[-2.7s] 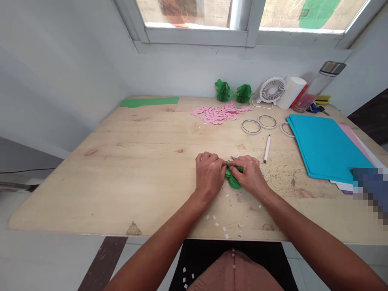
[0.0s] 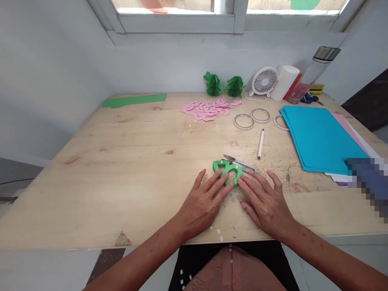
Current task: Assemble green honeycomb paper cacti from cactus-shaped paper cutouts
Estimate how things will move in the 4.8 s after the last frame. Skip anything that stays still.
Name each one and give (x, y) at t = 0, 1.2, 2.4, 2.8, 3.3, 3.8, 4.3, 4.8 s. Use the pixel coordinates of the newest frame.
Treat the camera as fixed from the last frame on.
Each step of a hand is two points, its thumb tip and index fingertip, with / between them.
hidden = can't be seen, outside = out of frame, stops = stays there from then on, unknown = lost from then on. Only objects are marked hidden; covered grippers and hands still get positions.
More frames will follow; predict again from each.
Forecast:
left hand: (218, 199)/(234, 186) (218, 200)/(232, 186) (233, 172)/(232, 176) (232, 172)/(232, 178) (232, 173)/(232, 179) (222, 181)/(226, 185) (214, 177)/(220, 177) (213, 171)/(217, 171)
right hand: (243, 201)/(236, 183) (240, 175)/(237, 165) (239, 173)/(234, 176) (240, 173)/(234, 176) (239, 173)/(235, 176) (239, 173)/(234, 176) (236, 174)/(231, 169) (224, 166)/(221, 169)

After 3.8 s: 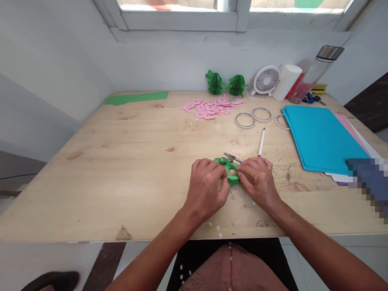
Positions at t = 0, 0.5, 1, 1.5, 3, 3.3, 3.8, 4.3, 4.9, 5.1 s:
green honeycomb paper cactus: (229, 171) (226, 171) (224, 173) (226, 173) (223, 171) (220, 169) (224, 169) (226, 169) stops
left hand: (223, 178)/(226, 183) (215, 174)/(221, 174) (214, 168)/(218, 168) (217, 163)/(219, 167) (196, 172)/(199, 174) (202, 173)/(217, 164) (205, 179)/(217, 171) (206, 182)/(219, 173) (209, 185)/(225, 174) (212, 187)/(227, 178)
right hand: (240, 171)/(235, 174) (237, 171)/(232, 167) (224, 164)/(221, 167) (226, 164)/(219, 165) (223, 166)/(219, 167) (221, 172)/(216, 170) (224, 193)/(219, 179) (222, 194)/(216, 181) (239, 192)/(235, 176) (237, 196)/(233, 181)

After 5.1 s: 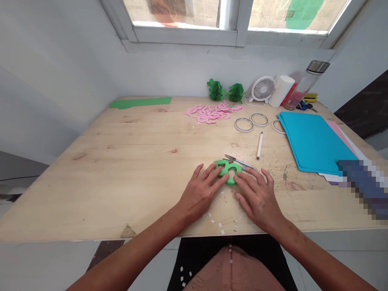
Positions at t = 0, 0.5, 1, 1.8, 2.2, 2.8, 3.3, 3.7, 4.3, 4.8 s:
green honeycomb paper cactus: (229, 171) (229, 171) (228, 171) (231, 167) (253, 170) (277, 179) (310, 187) (319, 191) (338, 196) (345, 201)
small white paper scraps: (215, 222) (215, 222) (215, 222) (215, 222) (236, 207) (249, 209) (260, 210) (269, 211) (270, 201) (271, 192)
left hand: (214, 186)/(228, 177) (210, 188)/(227, 177) (217, 175)/(224, 167) (212, 187)/(210, 167) (233, 222)/(236, 193) (251, 211)/(237, 180) (294, 206)/(290, 181) (278, 209)/(276, 179) (288, 236)/(297, 201) (257, 227)/(266, 227)
right hand: (238, 193)/(234, 180) (242, 191)/(239, 175) (237, 173)/(236, 167) (231, 179)/(232, 177) (253, 182)/(255, 180) (277, 193)/(275, 184) (310, 202)/(306, 190) (321, 207)/(317, 195) (335, 211)/(339, 195) (343, 217)/(344, 201)

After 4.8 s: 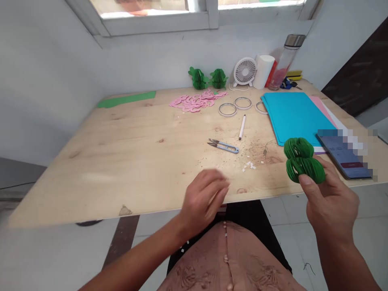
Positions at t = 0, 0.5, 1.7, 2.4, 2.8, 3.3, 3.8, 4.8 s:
green honeycomb paper cactus: (303, 161) (287, 165) (276, 164) (277, 166) (283, 167) (263, 156) (257, 149) (263, 137)
blue and silver thread snips: (224, 146) (224, 146) (224, 146) (224, 146) (224, 146) (224, 146) (224, 146) (241, 133)
white pen: (242, 127) (242, 127) (242, 127) (242, 127) (242, 127) (242, 127) (242, 127) (247, 120)
left hand: (224, 191)/(232, 190) (189, 240)/(186, 233) (188, 225)/(191, 227) (227, 170)/(225, 178) (190, 243)/(195, 243) (205, 176)/(208, 182) (212, 160)/(209, 148) (239, 142)/(240, 135)
right hand: (299, 174)/(302, 161) (283, 180)/(285, 165) (273, 177)/(274, 168) (276, 179)/(278, 168) (279, 180)/(281, 169) (263, 168)/(263, 162) (255, 158)/(256, 155) (260, 146)/(260, 144)

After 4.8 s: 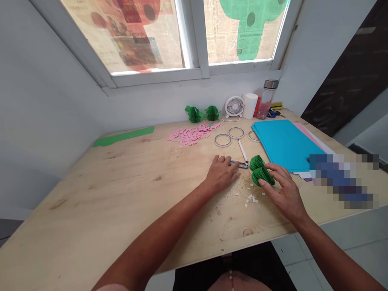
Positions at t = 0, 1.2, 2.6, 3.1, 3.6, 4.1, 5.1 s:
green honeycomb paper cactus: (261, 171) (256, 169) (223, 157) (215, 155) (208, 159) (209, 161) (212, 168)
blue and silver thread snips: (239, 164) (222, 151) stops
left hand: (239, 174)/(238, 165) (265, 221)/(252, 190) (216, 162)/(217, 168) (208, 159)/(210, 157) (205, 159)/(204, 155) (209, 162)/(207, 157) (208, 160)/(212, 157)
right hand: (260, 180)/(260, 176) (256, 177)/(256, 174) (222, 167)/(226, 167) (216, 167)/(216, 163) (216, 167)/(213, 155) (217, 165)/(212, 155) (219, 162)/(214, 166)

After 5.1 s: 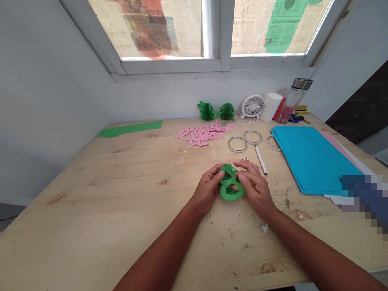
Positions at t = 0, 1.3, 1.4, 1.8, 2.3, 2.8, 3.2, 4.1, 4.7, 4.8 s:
green honeycomb paper cactus: (230, 183) (232, 183) (232, 183) (235, 187) (234, 185) (234, 186) (234, 187) (233, 183) (225, 177) (225, 176)
left hand: (226, 172)/(230, 168) (230, 177)/(228, 165) (228, 177)/(227, 168) (231, 180)/(234, 174) (231, 180)/(233, 177) (229, 180)/(234, 180) (227, 179)/(231, 181) (230, 180)/(225, 166) (219, 171)/(215, 164) (219, 172)/(215, 163)
right hand: (240, 176)/(232, 179) (233, 180)/(231, 183) (236, 178)/(229, 181) (237, 179)/(232, 183) (237, 180)/(232, 182) (238, 182)/(233, 184) (236, 182)/(231, 185) (238, 179)/(232, 180) (233, 182)/(231, 182) (234, 181)/(231, 183)

